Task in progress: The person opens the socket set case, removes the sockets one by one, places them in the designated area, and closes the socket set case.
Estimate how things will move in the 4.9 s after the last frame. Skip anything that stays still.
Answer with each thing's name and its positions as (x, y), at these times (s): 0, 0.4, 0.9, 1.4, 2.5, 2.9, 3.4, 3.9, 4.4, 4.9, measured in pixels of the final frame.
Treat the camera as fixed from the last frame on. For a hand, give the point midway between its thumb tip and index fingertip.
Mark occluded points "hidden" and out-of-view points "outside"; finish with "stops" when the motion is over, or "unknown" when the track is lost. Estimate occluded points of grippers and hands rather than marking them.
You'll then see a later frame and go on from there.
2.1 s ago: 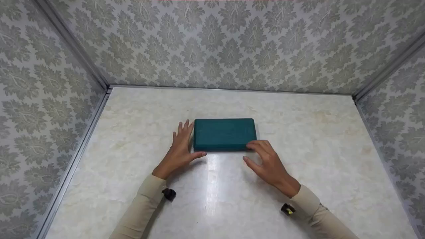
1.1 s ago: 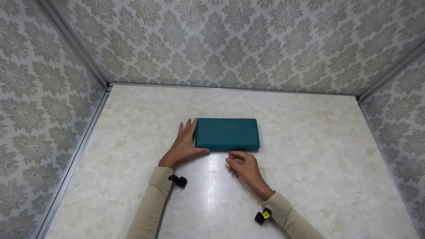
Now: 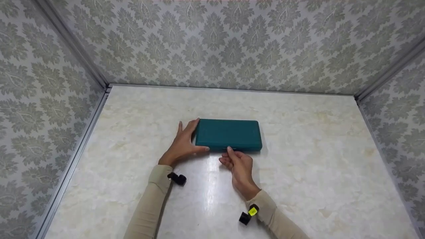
right hand: (223, 148) (224, 146) (224, 149) (223, 152) (259, 140) (258, 134) (258, 130) (259, 125) (262, 118) (259, 114)

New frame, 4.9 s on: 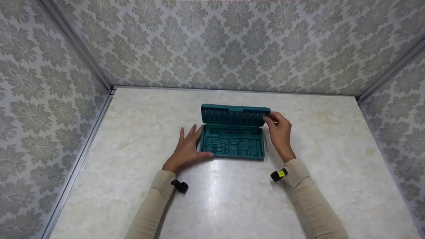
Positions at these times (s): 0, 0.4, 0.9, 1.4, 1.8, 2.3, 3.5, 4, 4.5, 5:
right hand: (260, 114) (258, 113) (257, 110) (256, 115) (256, 117) (254, 110) stops

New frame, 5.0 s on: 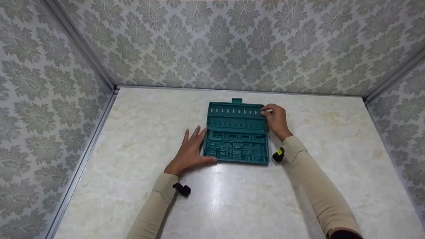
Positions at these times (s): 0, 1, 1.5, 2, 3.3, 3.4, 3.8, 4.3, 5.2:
small silver bit socket: (262, 111) (288, 124) (285, 128) stops
right hand: (257, 109) (283, 122) (280, 129) stops

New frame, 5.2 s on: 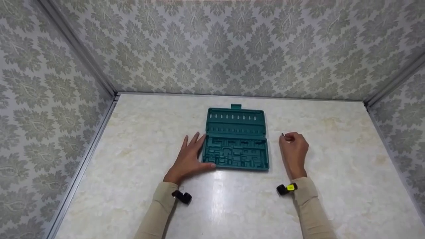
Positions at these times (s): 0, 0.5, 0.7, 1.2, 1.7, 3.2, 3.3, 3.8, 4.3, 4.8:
small silver bit socket: (255, 118) (255, 118) (255, 118) (255, 118) (255, 118) (255, 118) (256, 117) (258, 112) (278, 116) (293, 129)
right hand: (279, 135) (279, 135) (278, 135) (280, 135) (273, 128) (252, 116) (253, 116) (254, 111) (272, 113) (288, 128)

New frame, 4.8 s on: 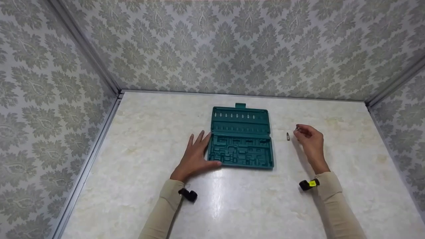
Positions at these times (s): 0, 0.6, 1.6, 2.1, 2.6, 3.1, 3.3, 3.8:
small silver bit socket: (297, 128) (298, 134) (293, 136) (292, 136) (294, 137) stops
right hand: (292, 127) (292, 134) (288, 136) (289, 136) (287, 133) (267, 127) (260, 124) (249, 118)

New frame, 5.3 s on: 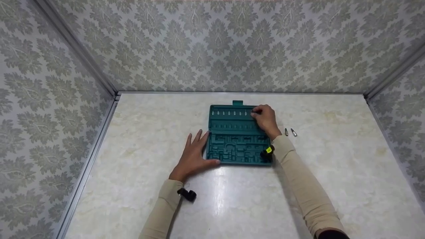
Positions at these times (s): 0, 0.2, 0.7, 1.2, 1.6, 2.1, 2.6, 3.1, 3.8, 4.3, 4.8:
small silver bit socket: (252, 113) (254, 110) (269, 112) (289, 122) (299, 125) (301, 129) (298, 128) (298, 128) (298, 131) stops
right hand: (249, 111) (250, 109) (264, 111) (283, 121) (293, 125) (295, 129) (293, 128) (293, 129) (294, 129) (291, 121) (263, 116)

